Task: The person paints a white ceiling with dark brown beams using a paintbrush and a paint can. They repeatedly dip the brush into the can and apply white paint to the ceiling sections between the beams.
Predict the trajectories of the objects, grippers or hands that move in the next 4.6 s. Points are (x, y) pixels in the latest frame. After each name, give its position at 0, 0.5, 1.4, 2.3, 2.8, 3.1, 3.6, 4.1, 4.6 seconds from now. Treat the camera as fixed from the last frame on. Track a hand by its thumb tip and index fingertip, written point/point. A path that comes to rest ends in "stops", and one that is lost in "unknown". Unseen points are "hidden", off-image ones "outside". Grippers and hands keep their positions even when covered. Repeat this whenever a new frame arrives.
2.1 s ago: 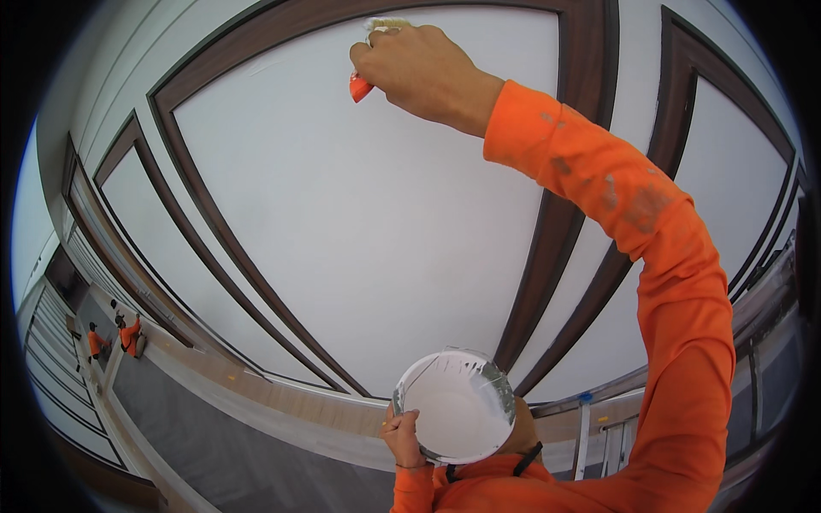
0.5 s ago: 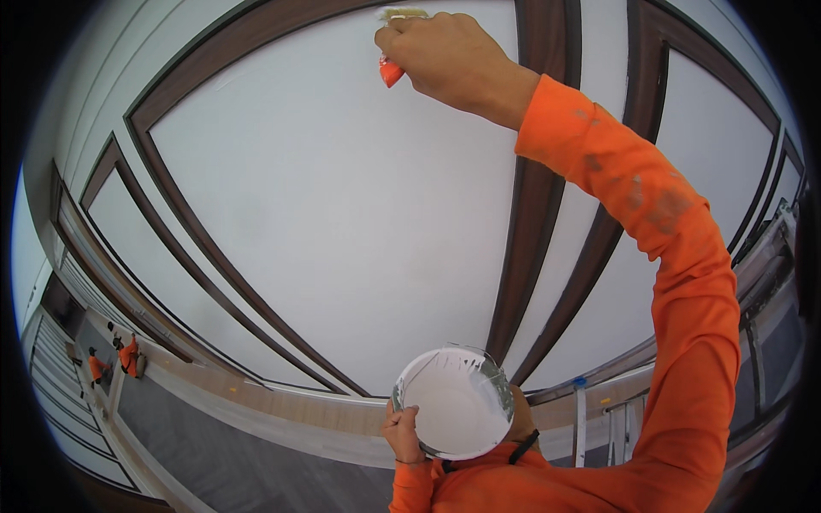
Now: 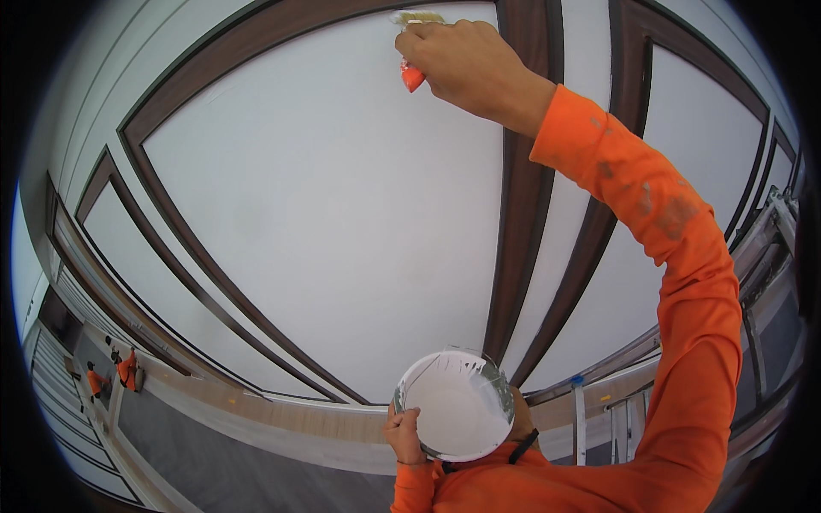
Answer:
paintbrush with orange-tipped handle: (414, 47) (431, 41) (424, 53) (503, 51) (403, 55) (415, 62) (435, 65) (449, 59) (473, 58)
left hand: (416, 413)/(418, 419) (415, 410)/(415, 423) (418, 423)/(419, 433) (418, 420)/(419, 427) (419, 425)/(421, 435) (419, 431)/(423, 442) (419, 430)/(424, 444) stops
right hand: (437, 64)/(422, 59) (452, 54)/(438, 51) (422, 51)/(426, 45) (499, 46)/(504, 40) (393, 54)/(398, 53) (407, 64)/(412, 57) (432, 66)/(438, 58) (448, 57)/(451, 52) (471, 56)/(474, 52)

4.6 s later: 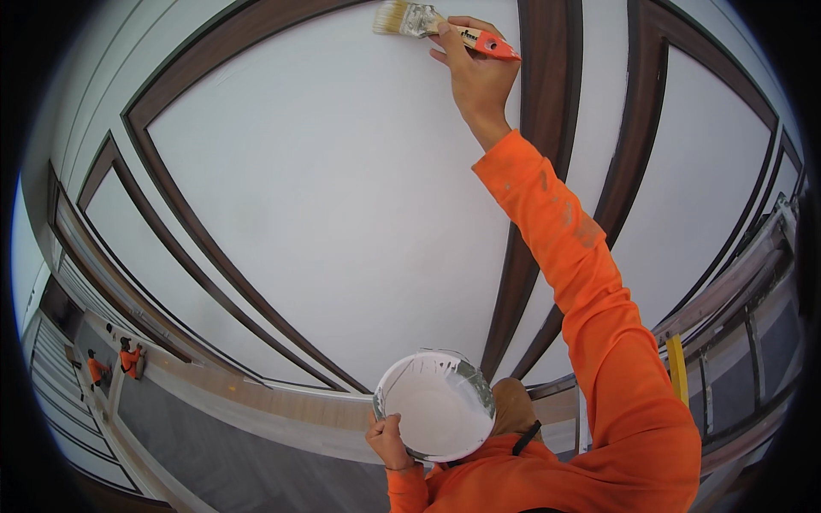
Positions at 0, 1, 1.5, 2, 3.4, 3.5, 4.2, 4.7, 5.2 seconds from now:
paintbrush with orange-tipped handle: (445, 28) (511, 26) (491, 23) (515, 19) (472, 43) (481, 43) (498, 43) (484, 54) (493, 39)
right hand: (442, 25)/(447, 22) (513, 22)/(519, 18) (486, 19)/(490, 17) (518, 15)/(522, 13) (475, 62)/(462, 53) (482, 62)/(470, 53) (499, 60)/(491, 52) (496, 75)/(484, 70) (497, 54)/(487, 50)

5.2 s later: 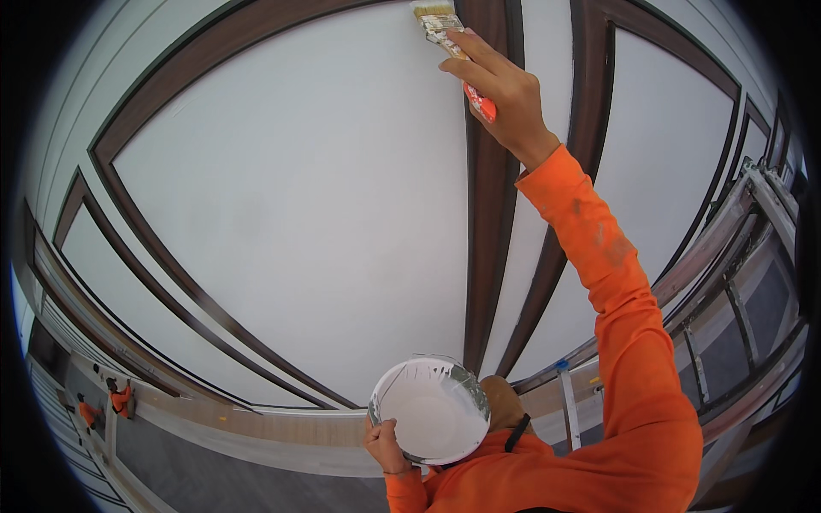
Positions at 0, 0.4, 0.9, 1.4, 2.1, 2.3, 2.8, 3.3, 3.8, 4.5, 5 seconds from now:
paintbrush with orange-tipped handle: (457, 56) (447, 54) (436, 42) (445, 47) (439, 47) (441, 38) (446, 37) (452, 31) (434, 30) (457, 181) (447, 391)
right hand: (461, 71)/(451, 68) (453, 70)/(444, 67) (447, 62)/(433, 52) (462, 57)/(440, 51) (455, 67)/(439, 55) (455, 47)/(437, 36) (454, 37)/(435, 20) (465, 32)/(445, 19) (451, 33)/(431, 23) (453, 200)/(449, 191) (446, 395)/(449, 392)

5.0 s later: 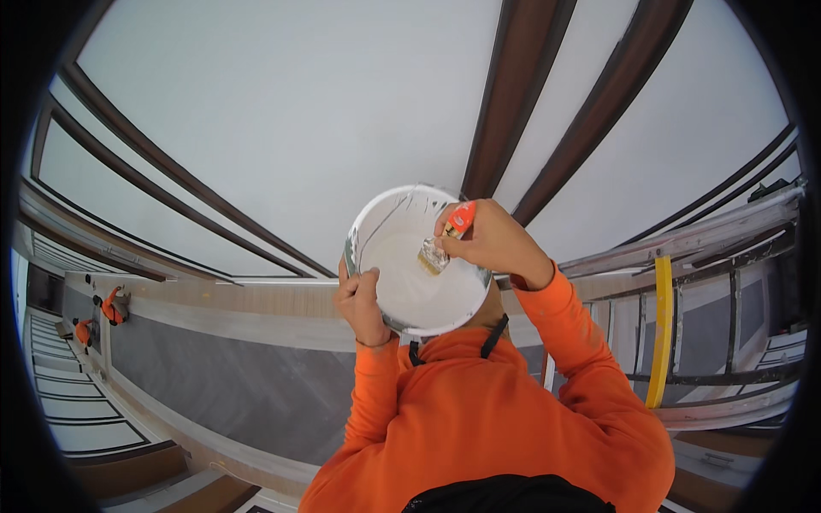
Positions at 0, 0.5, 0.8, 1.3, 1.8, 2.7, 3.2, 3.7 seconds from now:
paintbrush with orange-tipped handle: (445, 239) (425, 261) (435, 255) (468, 253) (494, 240) (544, 167) outside outside
left hand: (371, 276)/(378, 281) (373, 268)/(377, 286) (374, 266)/(379, 278) (379, 265)/(382, 276) (374, 264)/(377, 279) (369, 252)/(374, 239) (370, 257)/(377, 249) (379, 260)/(379, 278)
right hand: (444, 243)/(447, 241) (425, 262)/(426, 257) (436, 260)/(435, 255) (476, 262)/(477, 247) (512, 232)/(514, 241) (574, 205)/(583, 181) outside outside

